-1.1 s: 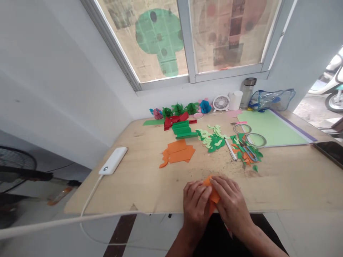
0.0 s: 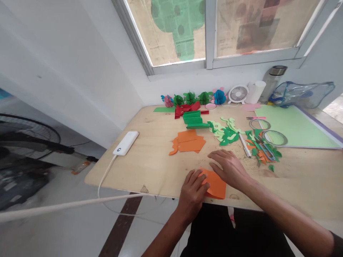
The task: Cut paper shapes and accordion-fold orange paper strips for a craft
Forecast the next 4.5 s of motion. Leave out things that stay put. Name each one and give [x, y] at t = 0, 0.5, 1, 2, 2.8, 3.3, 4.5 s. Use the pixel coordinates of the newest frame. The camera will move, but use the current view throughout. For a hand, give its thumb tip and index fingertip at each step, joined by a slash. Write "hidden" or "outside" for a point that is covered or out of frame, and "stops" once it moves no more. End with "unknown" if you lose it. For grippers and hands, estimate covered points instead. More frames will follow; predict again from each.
orange paper sheet: [213, 184] [214, 188] [214, 189] [214, 188] [219, 185] [224, 186] [228, 190]
blue-handled thread snips: [265, 149] [265, 149] [265, 149] [265, 149] [264, 139] [275, 220] [250, 226]
left hand: [202, 186]/[210, 188] [205, 194]/[211, 193] [204, 194]/[211, 193] [207, 196]/[213, 195] [215, 194]/[222, 189] [218, 194]/[226, 183] [226, 202]/[233, 189]
right hand: [212, 163]/[207, 159] [187, 150]/[187, 152] [188, 149]/[188, 150] [255, 146]/[254, 146] [268, 142]/[268, 143] [271, 205]/[268, 216] [244, 213]/[240, 224]

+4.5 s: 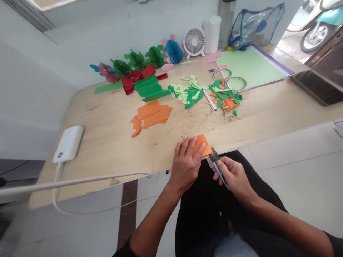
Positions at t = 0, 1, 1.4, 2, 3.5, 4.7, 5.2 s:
orange paper sheet: [200, 146] [202, 149] [201, 149] [203, 152] [203, 154] [202, 156] [199, 142]
blue-handled thread snips: [220, 168] [227, 169] [225, 161] [221, 159] [218, 153] [216, 152] [264, 111]
left hand: [199, 158]/[204, 144] [197, 161]/[207, 149] [195, 161]/[207, 149] [199, 162]/[206, 145] [198, 163]/[207, 149] [197, 164]/[208, 151] [190, 149]/[198, 133]
right hand: [215, 160]/[214, 169] [216, 167]/[216, 171] [218, 162]/[220, 173] [214, 163]/[215, 171] [214, 156]/[216, 169] [214, 153]/[215, 168] [266, 116]/[257, 121]

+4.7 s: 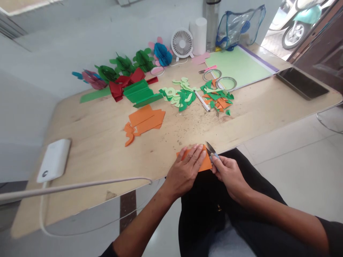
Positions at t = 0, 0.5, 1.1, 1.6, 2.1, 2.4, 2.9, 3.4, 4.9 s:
orange paper sheet: [200, 158] [196, 145] [180, 125] [178, 128] [169, 121] [143, 113] [149, 120] [150, 121] [181, 143]
blue-handled thread snips: [213, 153] [255, 109] [249, 98] stops
wavy orange paper cutout: [128, 131] [128, 131] [128, 131] [128, 131] [128, 131] [128, 131] [128, 131] [128, 131] [124, 140]
left hand: [196, 167]/[205, 152] [188, 153]/[195, 136] [177, 132]/[183, 122] [184, 135]/[180, 123] [165, 125]/[168, 124] [137, 120]/[143, 120] [151, 130]/[149, 123] [150, 128]/[150, 129] [129, 147]/[126, 150]
right hand: [212, 154]/[214, 169] [258, 114]/[250, 119] [250, 100]/[249, 97] [186, 131]/[181, 125] [176, 120]/[175, 124] [156, 114]/[153, 120] [157, 128]/[156, 124] [156, 121]/[157, 124] [198, 144]/[195, 146]

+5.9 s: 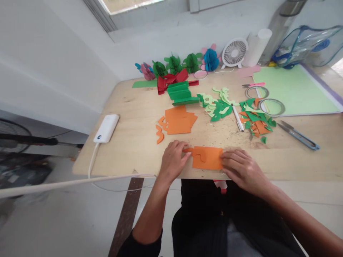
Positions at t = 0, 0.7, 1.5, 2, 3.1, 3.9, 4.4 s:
orange paper sheet: [208, 158] [209, 158] [209, 158] [209, 160] [202, 155] [204, 153] [205, 156]
wavy orange paper cutout: [197, 153] [198, 153] [204, 150] [206, 150] [202, 150] [210, 135] [210, 135]
left hand: [187, 152]/[188, 147] [188, 152]/[188, 154] [199, 154]/[201, 148] [198, 154]/[199, 151] [192, 154]/[195, 146] [194, 164]/[200, 161] [197, 165]/[200, 163]
right hand: [226, 167]/[220, 164] [215, 142]/[216, 146] [214, 152]/[213, 148] [214, 153]/[214, 150] [210, 150]/[212, 150] [213, 166]/[210, 160] [215, 163]/[216, 165]

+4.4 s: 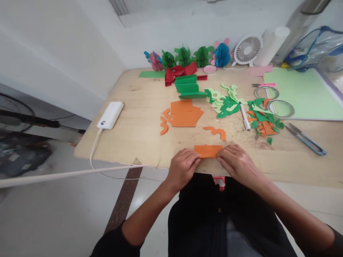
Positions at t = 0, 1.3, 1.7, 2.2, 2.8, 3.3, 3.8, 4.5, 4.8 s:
orange paper sheet: [208, 151] [209, 153] [210, 153] [211, 154] [209, 154] [210, 152] [212, 158] stops
left hand: [200, 159]/[203, 157] [194, 150]/[197, 149] [209, 168]/[212, 156] [210, 168]/[212, 155] [209, 168]/[212, 154] [209, 167]/[212, 154] [208, 167]/[211, 154] stops
right hand: [219, 158]/[219, 161] [220, 151]/[218, 146] [219, 152]/[218, 151] [220, 152]/[219, 147] [215, 151]/[216, 151] [215, 151]/[216, 151] [214, 151]/[217, 155] [211, 155]/[214, 157] [211, 154]/[214, 157]

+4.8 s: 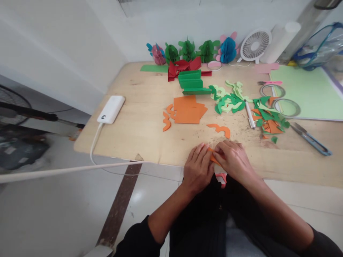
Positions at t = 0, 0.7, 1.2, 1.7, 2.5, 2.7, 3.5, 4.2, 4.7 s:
orange paper sheet: [214, 157] [214, 156] [214, 159] [215, 161] [216, 162] [217, 163] [219, 167] stops
left hand: [211, 164]/[213, 151] [204, 153]/[203, 145] [206, 150]/[209, 152] [207, 150]/[208, 154] [209, 150]/[209, 154] [210, 151]/[211, 154] [208, 150]/[213, 152] [209, 149]/[214, 153] [209, 149]/[212, 151]
right hand: [215, 152]/[218, 155] [218, 153]/[221, 157] [219, 155]/[221, 162] [218, 156]/[221, 162] [218, 156]/[220, 162] [218, 153]/[218, 158] [217, 149]/[216, 154] stops

